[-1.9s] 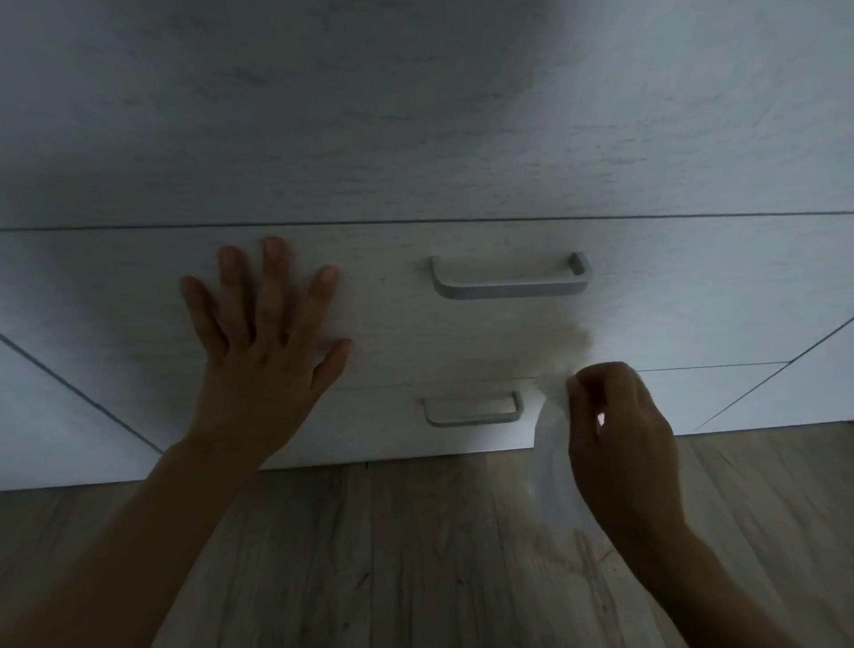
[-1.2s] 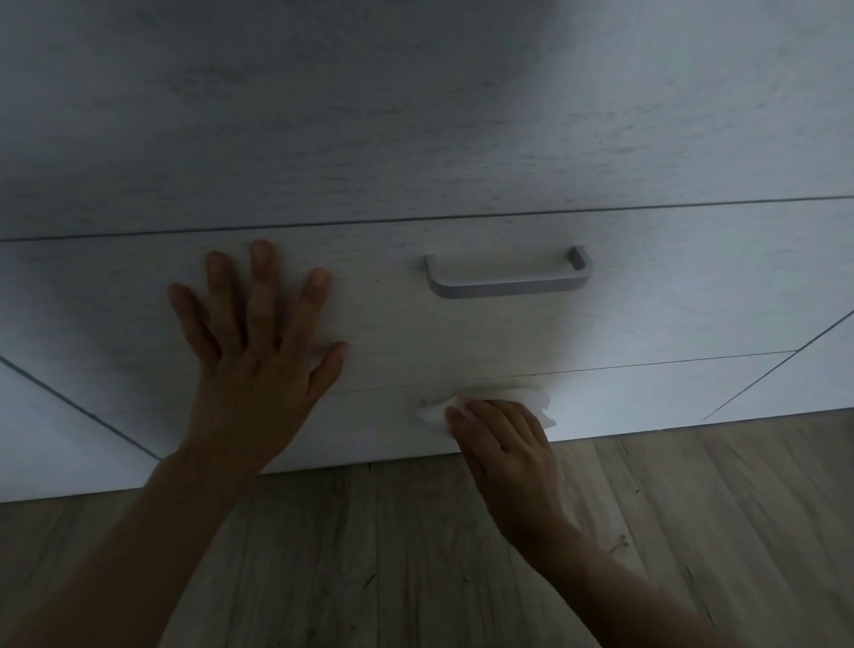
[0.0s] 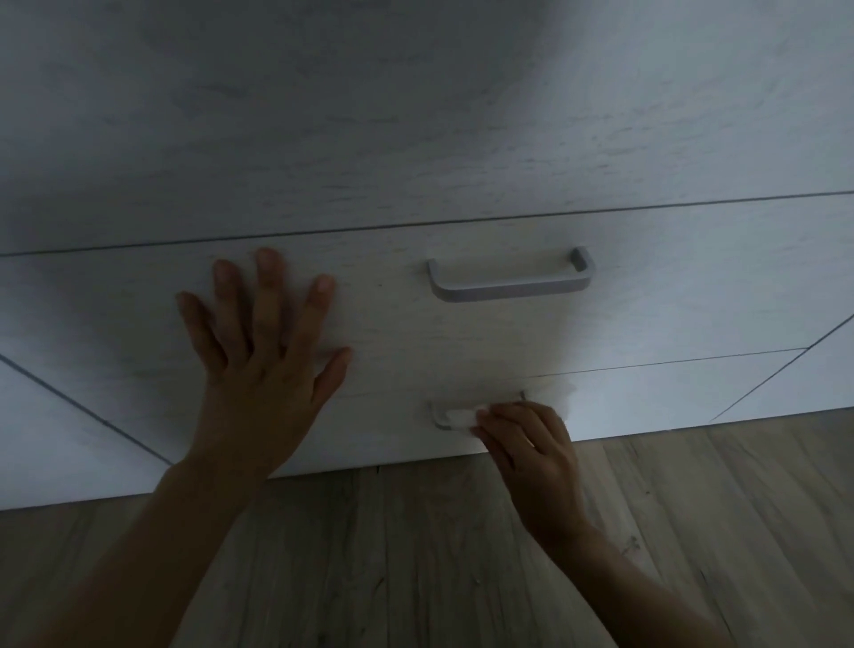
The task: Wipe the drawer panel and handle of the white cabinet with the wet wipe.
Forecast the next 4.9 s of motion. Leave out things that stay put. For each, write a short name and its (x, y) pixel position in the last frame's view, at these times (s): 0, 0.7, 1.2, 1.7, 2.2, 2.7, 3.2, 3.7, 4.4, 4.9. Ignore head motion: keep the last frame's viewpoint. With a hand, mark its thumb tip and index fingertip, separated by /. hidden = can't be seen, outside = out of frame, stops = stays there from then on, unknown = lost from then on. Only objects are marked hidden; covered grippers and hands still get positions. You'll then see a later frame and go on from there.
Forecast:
white wet wipe: (483, 414) (453, 412) (450, 415) (476, 414) (441, 414) (444, 416) (457, 418) (455, 416) (462, 408) (469, 406)
left hand: (345, 336)/(307, 270) (364, 371)/(344, 317) (367, 367)/(345, 316) stops
right hand: (479, 423)/(481, 408) (443, 427)/(442, 413) (448, 422)/(452, 411) (470, 425)/(470, 406) (439, 422)/(443, 409) (447, 423)/(455, 413) (458, 427)/(460, 410) (455, 424)/(459, 409) (445, 420)/(447, 408) (440, 424)/(439, 410)

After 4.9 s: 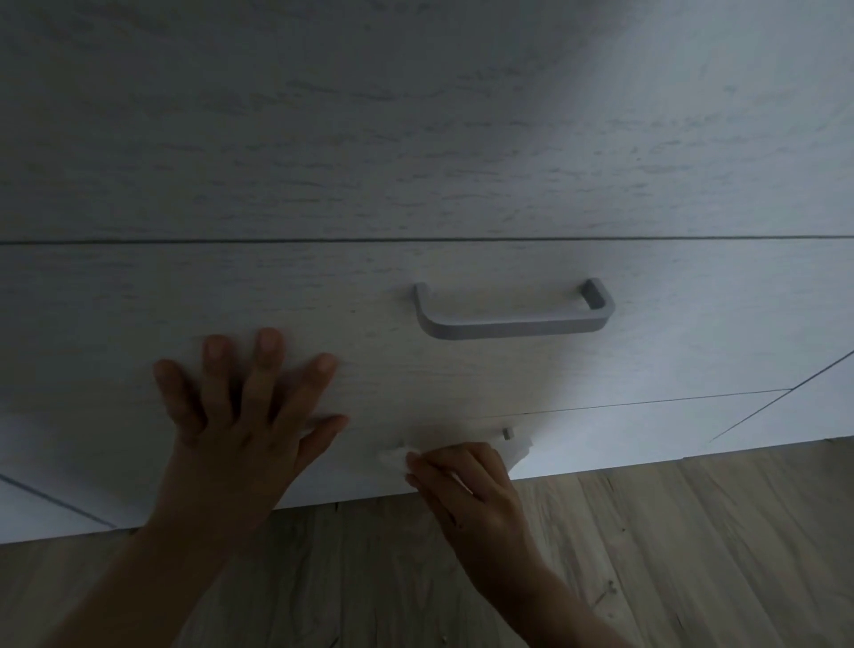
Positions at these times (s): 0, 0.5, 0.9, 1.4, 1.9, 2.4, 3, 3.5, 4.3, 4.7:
white wet wipe: (447, 446) (445, 450) (476, 477) (488, 476) (402, 457) (437, 476) (409, 458) (463, 463) (505, 456) (492, 461)
right hand: (413, 467)/(412, 449) (425, 461)/(424, 444) (482, 488)/(474, 465) (387, 478)/(386, 451) (422, 482)/(405, 452) (403, 457)/(414, 450) (426, 472)/(425, 447) (489, 469)/(477, 439) (481, 474)/(477, 443) (479, 472)/(487, 438)

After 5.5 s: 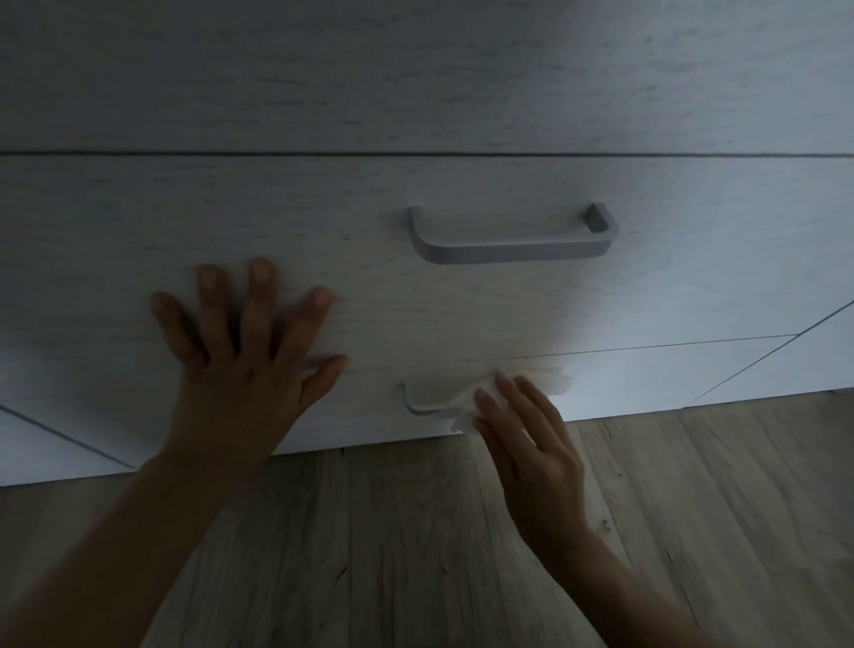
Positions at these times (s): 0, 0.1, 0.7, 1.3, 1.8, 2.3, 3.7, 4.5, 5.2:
white wet wipe: (494, 394) (489, 396) (485, 404) (477, 404) (443, 408) (447, 396) (446, 412) (448, 399) (433, 396)
right hand: (481, 420)/(485, 385) (468, 417)/(466, 385) (493, 413)/(488, 388) (481, 410)/(480, 393) (449, 413)/(447, 397) (397, 402)/(418, 398) (471, 404)/(470, 386) (468, 404)/(473, 391) (433, 410)/(436, 395)

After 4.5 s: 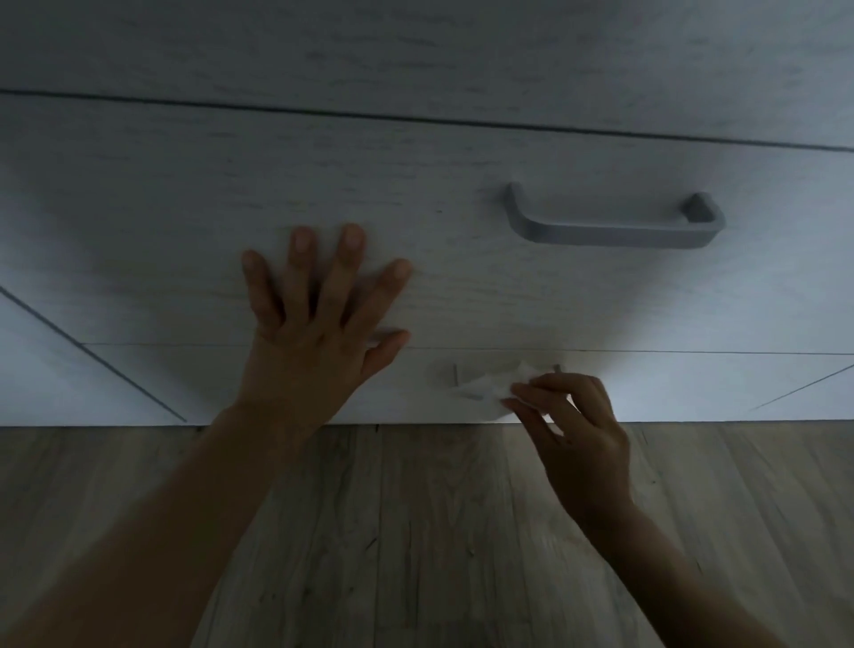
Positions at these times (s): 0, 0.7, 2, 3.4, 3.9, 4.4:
right hand: (519, 391)/(524, 379) (482, 394)/(485, 380) (512, 395)/(511, 376) unknown

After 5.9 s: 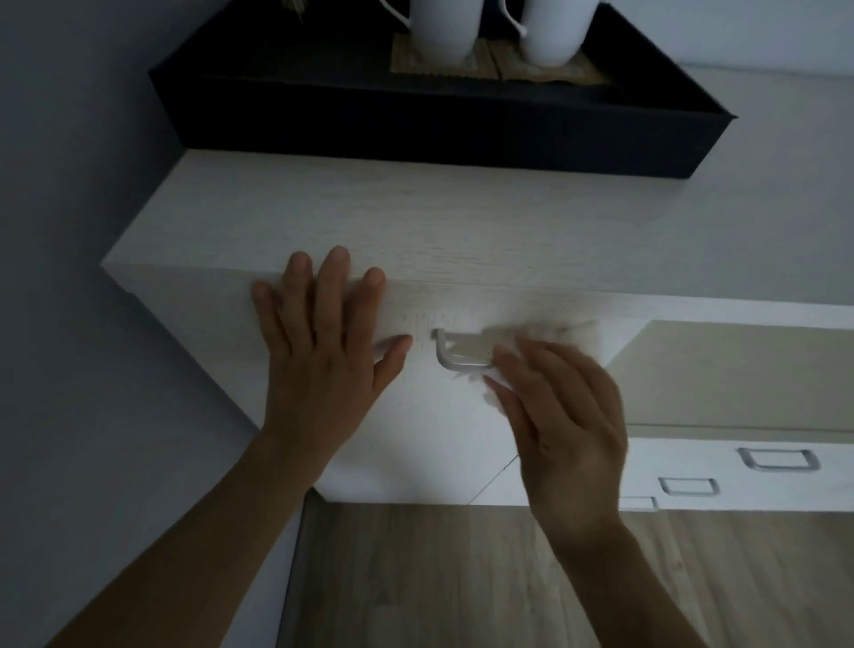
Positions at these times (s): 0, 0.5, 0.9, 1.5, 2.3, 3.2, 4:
white wet wipe: (514, 358) (487, 364) (480, 359) (503, 364) (450, 365) (457, 372) (437, 382)
left hand: (407, 320)/(362, 266) (409, 319)/(362, 268) (406, 318)/(360, 271) (407, 317)/(359, 271) (388, 322)/(353, 279) stops
right hand: (501, 370)/(506, 346) (490, 376)/(500, 348) (489, 373)/(492, 345) (498, 370)/(506, 350) (430, 355)/(455, 357) (447, 381)/(456, 336) (454, 379)/(455, 347)

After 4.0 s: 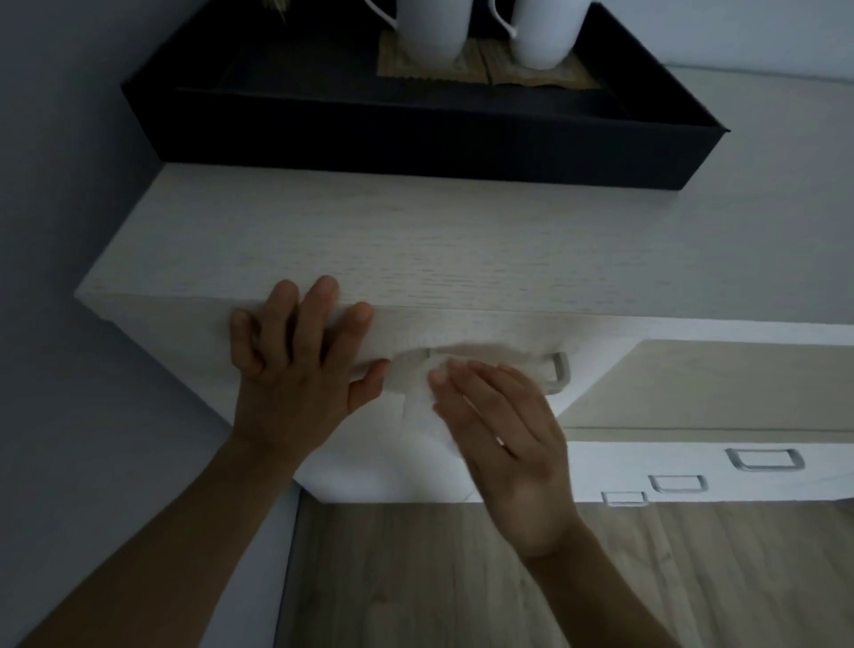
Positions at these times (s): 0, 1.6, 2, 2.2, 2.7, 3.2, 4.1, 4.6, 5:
white wet wipe: (427, 404) (435, 409) (471, 418) (513, 404) (542, 359) (466, 364) (442, 387) (496, 431) (525, 445)
left hand: (382, 342)/(346, 293) (385, 351)/(357, 303) (385, 347)/(357, 289) (386, 351)/(358, 305) (385, 350)/(352, 303) (385, 349)/(352, 305) (386, 351)/(354, 308) (453, 397)/(433, 325) (506, 442)/(487, 382)
right hand: (445, 399)/(445, 369) (447, 387)/(450, 370) (494, 379)/(495, 373) (584, 365)/(583, 379) (488, 365)/(489, 366) (470, 377)/(460, 353) (490, 319)/(495, 342) (543, 373)/(552, 392) (575, 380)/(552, 395)

